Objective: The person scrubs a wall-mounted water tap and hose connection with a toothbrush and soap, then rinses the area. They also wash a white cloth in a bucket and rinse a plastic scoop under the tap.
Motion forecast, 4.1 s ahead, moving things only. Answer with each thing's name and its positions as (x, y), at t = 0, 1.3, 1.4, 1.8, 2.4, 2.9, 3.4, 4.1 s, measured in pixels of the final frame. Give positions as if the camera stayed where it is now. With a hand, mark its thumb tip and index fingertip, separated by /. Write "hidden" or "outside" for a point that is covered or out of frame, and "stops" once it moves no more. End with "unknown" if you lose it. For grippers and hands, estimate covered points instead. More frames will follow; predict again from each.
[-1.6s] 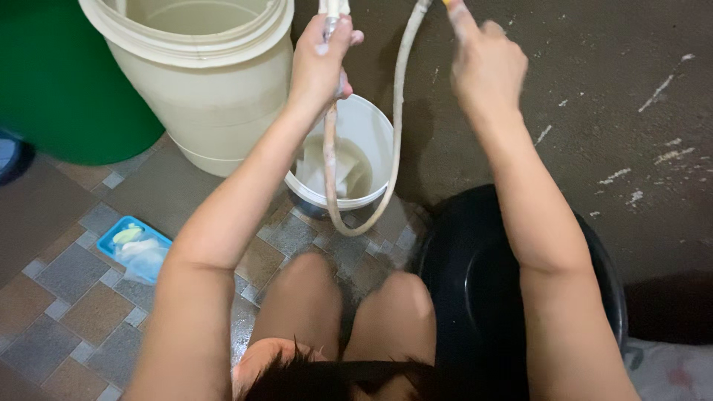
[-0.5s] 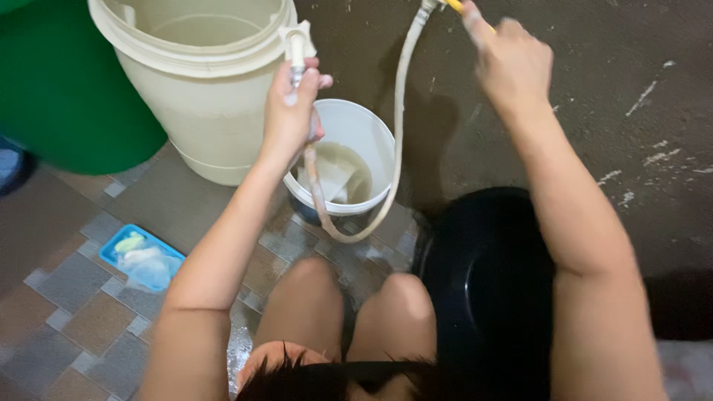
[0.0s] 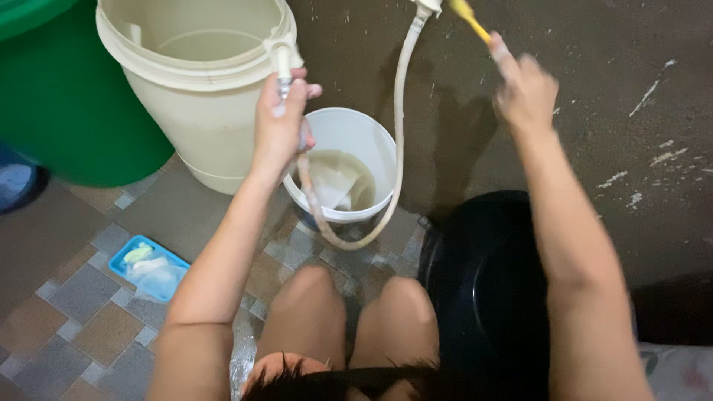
yellow toothbrush: (481, 31) (464, 47) (470, 33) (484, 4) outside (483, 12) (499, 38) (445, 18)
white hose with plastic nozzle: (311, 195) (382, 146) (383, 144) (383, 148) stops
left hand: (299, 81)/(302, 74) outside outside (430, 1)/outside (432, 1)/outside (430, 2)/outside (430, 2)/outside (428, 4)/outside
right hand: (509, 72)/(490, 35) (468, 71)/(458, 52) (472, 66)/(482, 36) (517, 29)/(500, 5) (505, 12)/outside (505, 36)/(492, 3) (504, 57)/(513, 29) (429, 52)/(454, 16)

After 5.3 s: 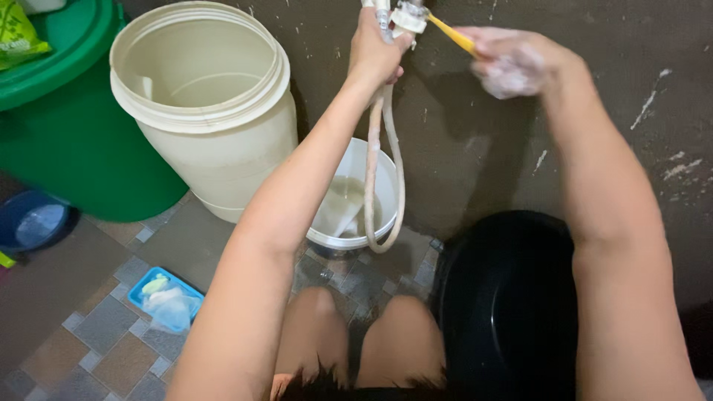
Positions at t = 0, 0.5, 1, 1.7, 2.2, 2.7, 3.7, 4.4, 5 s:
yellow toothbrush: (461, 41) (433, 27) (449, 37) (447, 31) (397, 11) (441, 5) (450, 23) (451, 27) (467, 33)
left hand: (407, 36)/(383, 20) (407, 37)/(383, 18) (406, 36)/(384, 20) (408, 34)/(388, 14) (418, 25)/(390, 10) (404, 36)/(381, 17) stops
right hand: (478, 43)/(448, 33) (443, 26)/(445, 38) (458, 40)/(451, 44) (475, 49)/(453, 15) (421, 47)/(424, 31) (476, 32)/(463, 11) (479, 49)/(466, 23) (463, 46)/(458, 20) (487, 50)/(476, 33)

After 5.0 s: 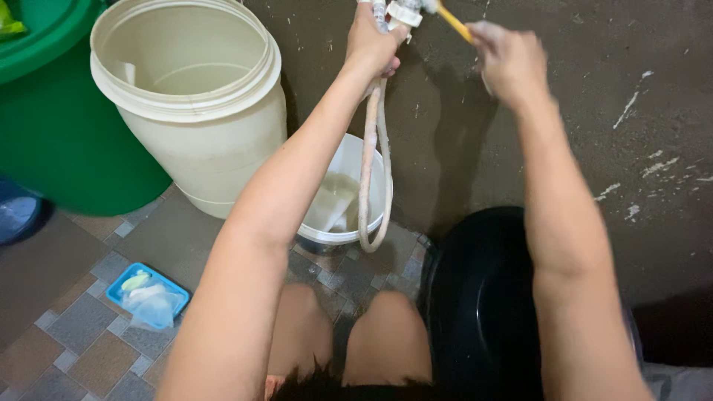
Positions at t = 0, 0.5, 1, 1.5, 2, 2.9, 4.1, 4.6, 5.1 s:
yellow toothbrush: (461, 29) (466, 11) (462, 14) (458, 16) (460, 10) (506, 11) (442, 12) (477, 12) (514, 12)
right hand: (481, 47)/(470, 29) (484, 18)/(496, 13) unknown

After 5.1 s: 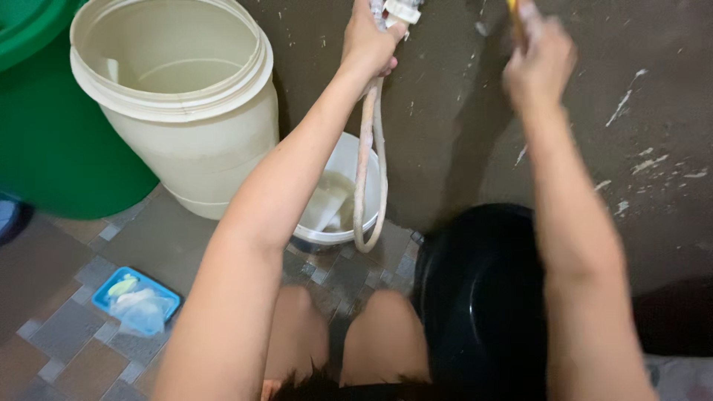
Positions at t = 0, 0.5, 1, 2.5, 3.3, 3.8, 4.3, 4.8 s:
yellow toothbrush: (514, 9) (446, 16) (459, 34) (431, 94) outside outside outside (380, 31)
white hose with plastic nozzle: (361, 176) (362, 175) (347, 176) (332, 195) (382, 164) (390, 175) (360, 119) (357, 65)
left hand: (399, 25)/(378, 5) (400, 24)/(380, 10) (387, 25)/(376, 19) (343, 158)/(334, 136) (381, 17)/(352, 27) (394, 5)/(374, 31) outside/(389, 1) outside
right hand: (520, 40)/(513, 8) (451, 13)/outside (466, 56)/(460, 39) (423, 112)/(422, 104) outside outside outside (367, 59)/(360, 63)

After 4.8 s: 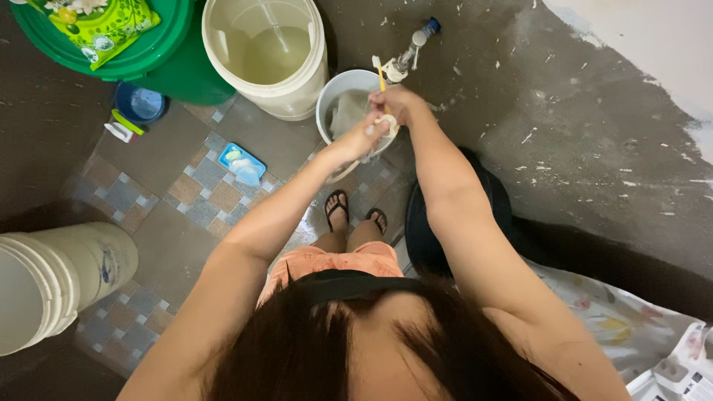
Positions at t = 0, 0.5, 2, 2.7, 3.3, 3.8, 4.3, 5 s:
yellow toothbrush: (382, 82) (384, 100) (424, 129) (447, 129) (439, 147) (440, 167) (451, 130) (413, 151)
white hose with plastic nozzle: (343, 174) (357, 162) (435, 100) (431, 152) (426, 166) (427, 178) (430, 168) (414, 134)
left hand: (388, 122)/(388, 124) (391, 113)/(390, 118) (441, 69)/(439, 72) (402, 18)/(395, 31) (406, 54)/(404, 68) (388, 45)/(393, 55) (431, 49)/(419, 42) (411, 98)/(411, 96)
right hand: (371, 102)/(368, 102) (376, 106)/(372, 104) (427, 114)/(419, 108) (445, 114)/(438, 111) (436, 135)/(428, 130) (437, 156)/(430, 152) (449, 116)/(441, 115) (411, 139)/(406, 134)

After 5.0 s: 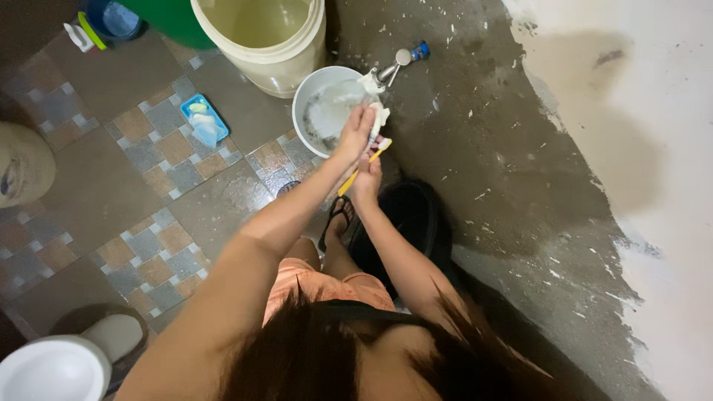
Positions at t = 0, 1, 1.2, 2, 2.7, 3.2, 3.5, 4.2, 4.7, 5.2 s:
yellow toothbrush: (363, 168) (400, 98) (394, 102) hidden hidden (216, 238) (234, 248) (243, 244) (236, 245) (228, 245)
white hose with plastic nozzle: (368, 150) (337, 156) (337, 156) (343, 110) (308, 167) (282, 200) (283, 190) (281, 185) (284, 191) (282, 183)
left hand: (373, 113)/(375, 110) (362, 105)/(369, 111) (361, 103)/(367, 106) (320, 121)/(324, 121) (238, 145)/(248, 146) (268, 187)/(277, 193) (253, 182)/(263, 188) (246, 184)/(254, 188) (263, 181)/(271, 185) (246, 195)/(250, 195)
right hand: (364, 155)/(362, 148) (389, 82)/(384, 87) (384, 80)/(379, 87) (326, 103)/(319, 107) (240, 153)/(235, 167) (199, 229)/(194, 222) (227, 199)/(224, 204) (225, 202)/(224, 201) (220, 205)/(222, 202) (217, 207)/(217, 204)

